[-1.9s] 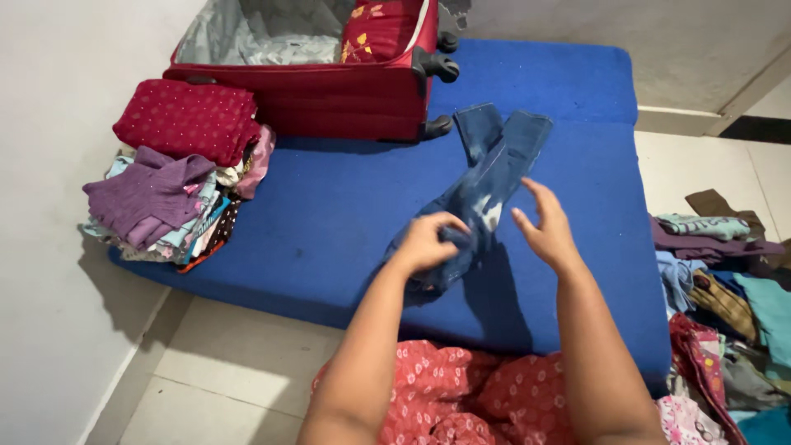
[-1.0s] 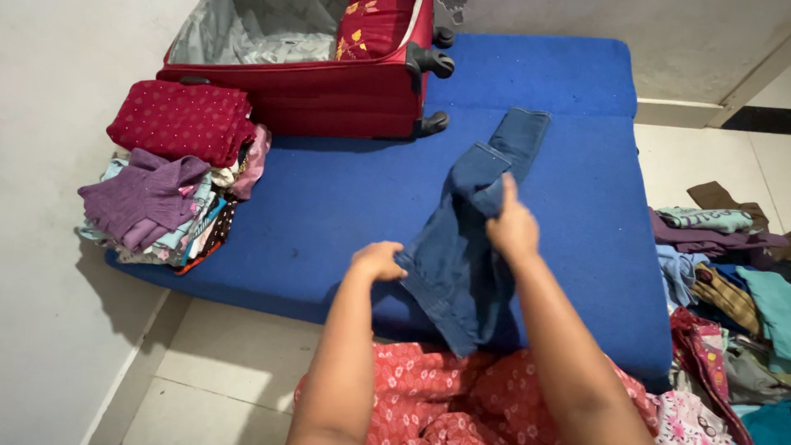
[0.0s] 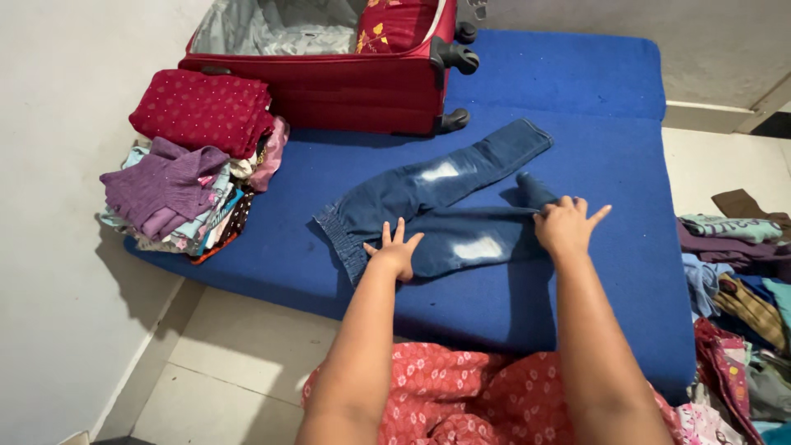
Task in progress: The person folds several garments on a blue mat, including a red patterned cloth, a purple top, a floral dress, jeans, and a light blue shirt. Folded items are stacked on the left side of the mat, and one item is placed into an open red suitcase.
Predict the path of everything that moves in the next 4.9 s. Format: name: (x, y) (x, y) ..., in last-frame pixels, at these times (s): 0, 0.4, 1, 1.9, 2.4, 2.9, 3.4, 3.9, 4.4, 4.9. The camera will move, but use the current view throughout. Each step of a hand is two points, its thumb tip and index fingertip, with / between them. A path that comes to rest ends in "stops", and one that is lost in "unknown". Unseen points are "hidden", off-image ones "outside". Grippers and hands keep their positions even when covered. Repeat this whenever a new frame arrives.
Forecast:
blue denim jeans: (439, 210) (443, 229) (444, 227) (461, 217) (489, 225) (481, 225) (485, 208) (483, 197) stops
left hand: (404, 281)/(422, 235) (386, 277)/(410, 267) (345, 248)/(318, 234) (347, 202)/(333, 192) (391, 206)/(370, 178) (364, 257)/(370, 234) (365, 205)/(355, 198) (369, 167)/(354, 165) (373, 167)/(353, 154) (474, 203)/(473, 176)
right hand: (536, 218)/(544, 211) (582, 223)/(600, 225) (502, 185)/(501, 171) (538, 170)/(558, 153) (607, 244)/(617, 226) (618, 294)/(606, 265) (622, 245)/(625, 233) (606, 172)/(626, 159) (606, 177)/(629, 165) (479, 205)/(488, 178)

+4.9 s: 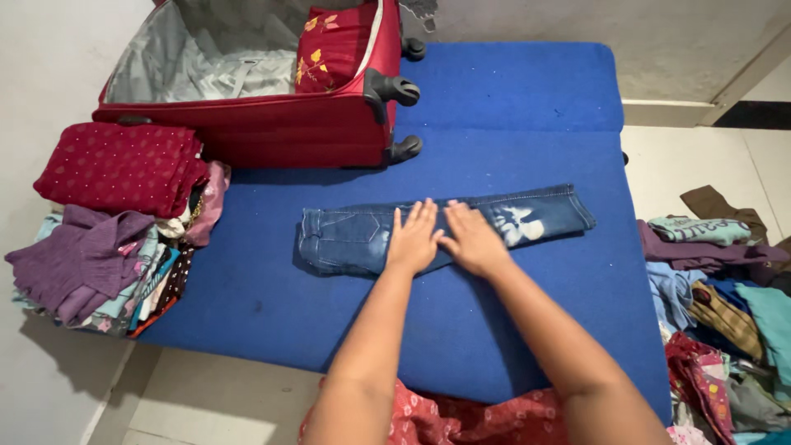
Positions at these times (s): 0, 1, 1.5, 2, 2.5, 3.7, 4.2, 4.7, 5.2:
blue denim jeans: (442, 227) (481, 240) (483, 257) (443, 246) (439, 252) (400, 231) (401, 228) (404, 229) (398, 233)
left hand: (436, 234)/(432, 205) (449, 245)/(441, 214) (454, 249)/(455, 228) (476, 247)/(464, 226) (509, 272)/(507, 236) (415, 233)/(430, 236) (396, 237)/(378, 214) (418, 229)/(411, 204) (367, 223)/(352, 231)
right hand: (440, 239)/(447, 207) (625, 221)/(640, 217) (576, 245)/(598, 224) (528, 252)/(536, 222) (506, 266)/(505, 236) (432, 271)/(436, 236) (412, 278)/(410, 246) (410, 294)/(408, 252) (409, 287)/(401, 248)

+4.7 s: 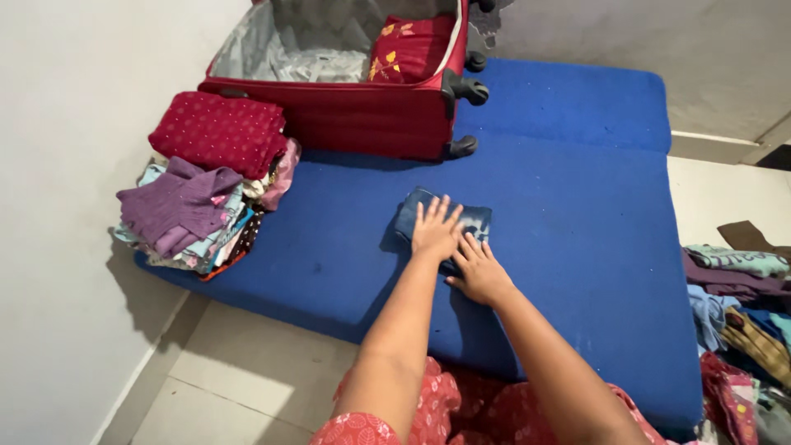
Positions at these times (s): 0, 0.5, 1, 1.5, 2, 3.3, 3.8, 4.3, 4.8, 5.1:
blue denim jeans: (447, 222) (440, 226) (407, 226) (353, 229) (177, 75) hidden hidden hidden hidden hidden
mauve ribbed short-sleeve top: (735, 282) (735, 282) (735, 282) (735, 282) (735, 282) (735, 282) (735, 282) (735, 282) (734, 262) outside
left hand: (460, 224)/(455, 202) (412, 214)/(395, 222) (390, 211)/(384, 214) (313, 190)/(312, 186) (217, 208)/(204, 208) (589, 299)/(581, 262) (696, 288)/(690, 258) (703, 311)/(693, 304) (701, 268)/(681, 245) (700, 251)/(680, 228)
right hand: (447, 282)/(450, 243) (448, 275)/(445, 238) (425, 272)/(411, 238) (373, 240)/(378, 225) (224, 138)/(198, 105) (583, 273)/(605, 245) (664, 293)/(665, 289) (646, 291)/(660, 276) (653, 260)/(662, 268) (744, 200)/(753, 185)

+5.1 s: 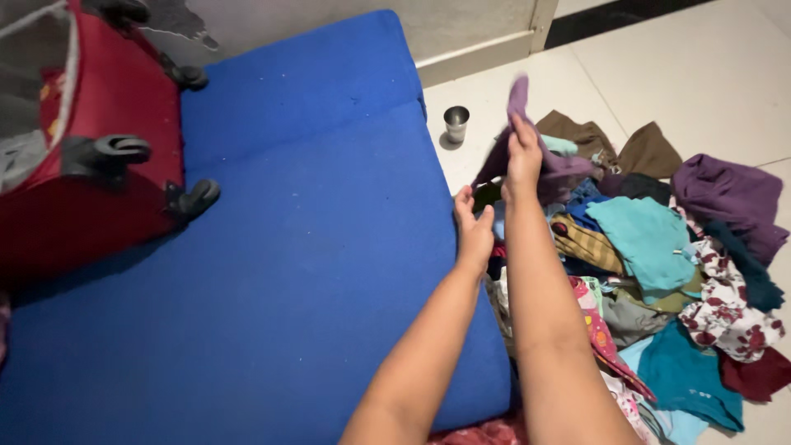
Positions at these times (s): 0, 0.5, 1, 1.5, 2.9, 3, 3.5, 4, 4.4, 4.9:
mauve ribbed short-sleeve top: (534, 155) (161, 323) (289, 326) (258, 362) (291, 342) (251, 321) (305, 249) (316, 238) (245, 283) (251, 335)
left hand: (489, 205)/(469, 186) (318, 260)/(209, 254) (204, 342)/(199, 334) (278, 360)/(260, 315) (116, 295)/(133, 277) (47, 291)/(46, 256) (179, 364)/(196, 343) (224, 368)/(232, 345) (75, 393)/(77, 378) (10, 305)/outside
right hand: (511, 133)/(514, 114) (321, 291)/(286, 177) (365, 258)/(359, 240) (318, 288)/(319, 284) (369, 235)/(373, 228) (370, 208)/(366, 201) (427, 267)/(427, 252) (434, 260)/(432, 244) (411, 255)/(405, 246) (417, 222)/(424, 217)

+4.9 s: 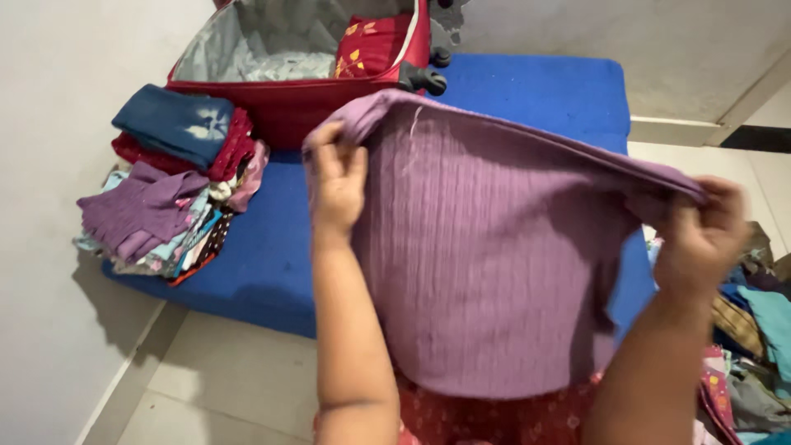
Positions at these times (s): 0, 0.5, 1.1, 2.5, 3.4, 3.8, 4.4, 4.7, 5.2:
mauve ribbed short-sleeve top: (488, 241) (483, 242) (481, 233) (499, 218) (493, 217) (488, 228) stops
left hand: (359, 154)/(340, 129) (408, 201)/(401, 163) (381, 355)/(415, 290) (394, 217)/(391, 217) (377, 248)/(374, 251) (367, 248)/(356, 254) (373, 237)/(367, 229) (367, 228)/(359, 233) (366, 234)/(357, 239)
right hand: (684, 194)/(694, 191) (556, 248)/(558, 220) (565, 311)/(558, 290) (614, 258)/(613, 240) (619, 227)/(613, 219) (604, 259)/(620, 251) (591, 247)/(603, 233) (608, 269)/(622, 250) (622, 267)/(633, 239)

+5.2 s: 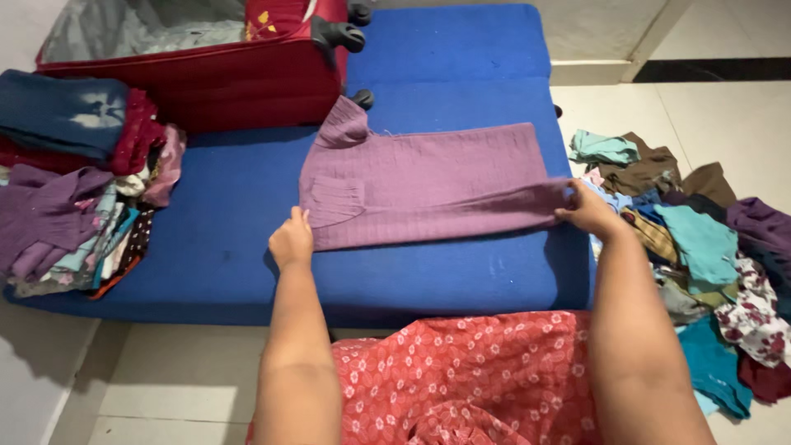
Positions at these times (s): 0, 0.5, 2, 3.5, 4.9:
mauve ribbed short-sleeve top: (426, 185) (423, 185) (433, 188) (425, 202) (429, 209)
left hand: (305, 211)/(296, 218) (333, 205)/(318, 196) (359, 215)/(343, 193) (347, 136)/(325, 131) (335, 244)/(334, 215)
right hand: (557, 209)/(564, 181) (543, 221)/(552, 218) (559, 210)/(574, 209) (473, 151)/(472, 136) (533, 186)/(543, 174)

